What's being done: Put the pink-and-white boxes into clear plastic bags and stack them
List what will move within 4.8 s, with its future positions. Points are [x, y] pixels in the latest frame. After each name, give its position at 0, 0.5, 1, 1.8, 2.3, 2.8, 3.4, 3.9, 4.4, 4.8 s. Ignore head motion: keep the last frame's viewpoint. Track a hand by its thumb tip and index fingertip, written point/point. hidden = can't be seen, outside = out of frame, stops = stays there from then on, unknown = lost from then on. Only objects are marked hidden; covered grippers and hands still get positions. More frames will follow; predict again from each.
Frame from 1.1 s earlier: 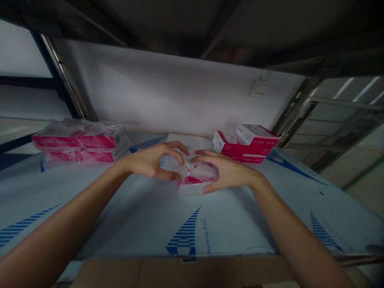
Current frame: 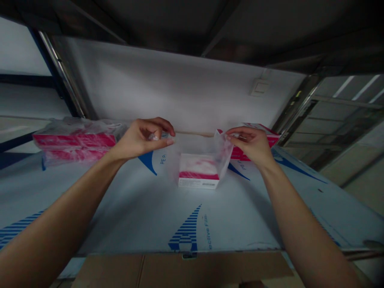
pink-and-white box: [199, 172] [199, 172] [199, 172] [199, 172] [199, 172] [197, 178] [137, 175] [62, 113] [59, 129] [52, 127]
clear plastic bag: [198, 160] [199, 173] [197, 169] [198, 170] [200, 172] [198, 172] [151, 163] [73, 113] [68, 127] [59, 124]
left hand: [174, 144]/[158, 147] [206, 166]/[206, 162] [203, 145]/[199, 165] [196, 157]/[188, 143] [197, 193]/[214, 154] [180, 205]/[207, 156] [82, 148]/[86, 140] [54, 149]/[32, 129] [72, 146]/[39, 121] [77, 147]/[55, 122]
right hand: [226, 137]/[227, 134] [206, 159]/[203, 154] [203, 156]/[204, 150] [202, 155]/[199, 150] [199, 155]/[201, 144] [202, 160]/[196, 153] [150, 174]/[146, 137] [35, 107]/[73, 91] [40, 100]/[77, 106] [102, 122]/[112, 127]

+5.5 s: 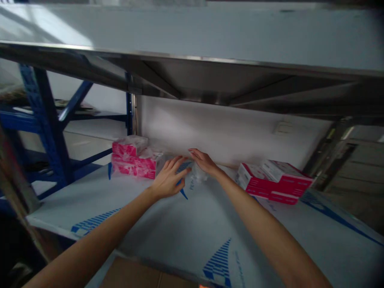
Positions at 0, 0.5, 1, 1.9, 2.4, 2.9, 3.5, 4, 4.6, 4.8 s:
clear plastic bag: [193, 170] [193, 170] [219, 174] [223, 179] [225, 181] [223, 179] [224, 180] [225, 180] [230, 201] [245, 202]
left hand: [182, 178]/[191, 170] [207, 180]/[208, 175] [208, 184]/[203, 185] [205, 176]/[206, 178] [204, 175]/[210, 175] [202, 172]/[208, 172] [199, 175]/[212, 168] [200, 176]/[208, 171] unknown
right hand: [191, 153]/[188, 151] [230, 183]/[225, 177] [233, 189]/[229, 189] [235, 183]/[232, 184] [242, 185]/[234, 182] [239, 189]/[230, 184] [239, 188]/[230, 181] [244, 184]/[232, 169] [256, 224]/[236, 198] [257, 195]/[248, 187]

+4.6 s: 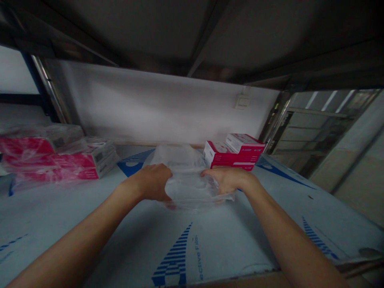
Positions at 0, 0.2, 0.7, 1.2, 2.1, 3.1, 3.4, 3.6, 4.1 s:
pink-and-white box: [245, 145] [245, 145] [244, 142] [198, 147] [197, 160] [193, 189] stops
clear plastic bag: [190, 184] [200, 182] [206, 182] [196, 189] [196, 189] [191, 178] [192, 176] [196, 178] [191, 182]
right hand: [218, 199]/[200, 178] [216, 171]/[208, 165] [236, 148]/[248, 134] [212, 162]/[211, 137] [209, 160]/[201, 147] [221, 161]/[212, 151] [222, 151]/[225, 147] [211, 155]/[212, 150] [194, 163]/[196, 160]

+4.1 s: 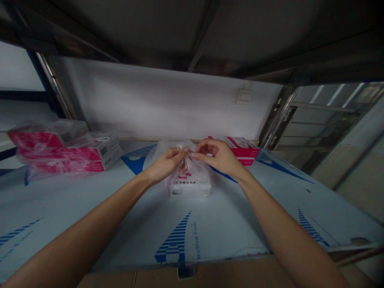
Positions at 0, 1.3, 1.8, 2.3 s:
left hand: [193, 149]/[187, 166] [190, 159]/[194, 155] [183, 169]/[181, 169] [168, 190]/[170, 187]
right hand: [193, 156]/[195, 153] [193, 157]/[191, 145] [198, 156]/[199, 153] [198, 158]/[193, 157]

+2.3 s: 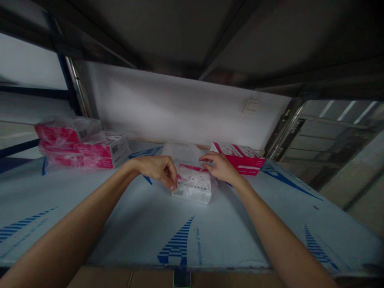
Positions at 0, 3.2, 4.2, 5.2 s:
pink-and-white box: [193, 184] [101, 133] stops
clear plastic bag: [194, 182] [101, 130] stops
left hand: [175, 192]/[176, 189] [176, 182]/[185, 174] [182, 172]/[188, 166] [182, 170]/[188, 163]
right hand: [204, 164]/[199, 162] [183, 283]/[186, 270] [179, 261]/[182, 253] unknown

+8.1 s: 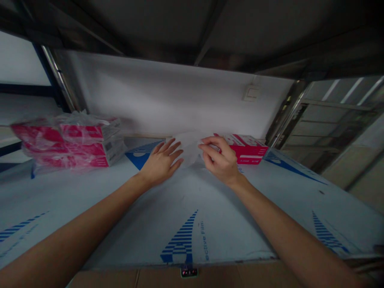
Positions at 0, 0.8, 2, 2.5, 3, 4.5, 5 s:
pink-and-white box: [233, 143] [233, 143] [233, 143] [233, 143] [233, 143] [209, 133] [194, 136]
clear plastic bag: [187, 150] [183, 157] [180, 157] [183, 155] [188, 156] [196, 176] [196, 176]
left hand: [181, 159]/[184, 151] [166, 152]/[171, 151] [157, 150]/[162, 150] [158, 152]/[171, 141] [168, 160]/[172, 149] [180, 148]/[183, 120] [165, 142]/[179, 127]
right hand: [207, 150]/[198, 147] [203, 155]/[199, 157] [209, 159]/[197, 151] [211, 161]/[197, 145] [207, 162]/[202, 148] [221, 146]/[213, 129] [219, 148]/[214, 136]

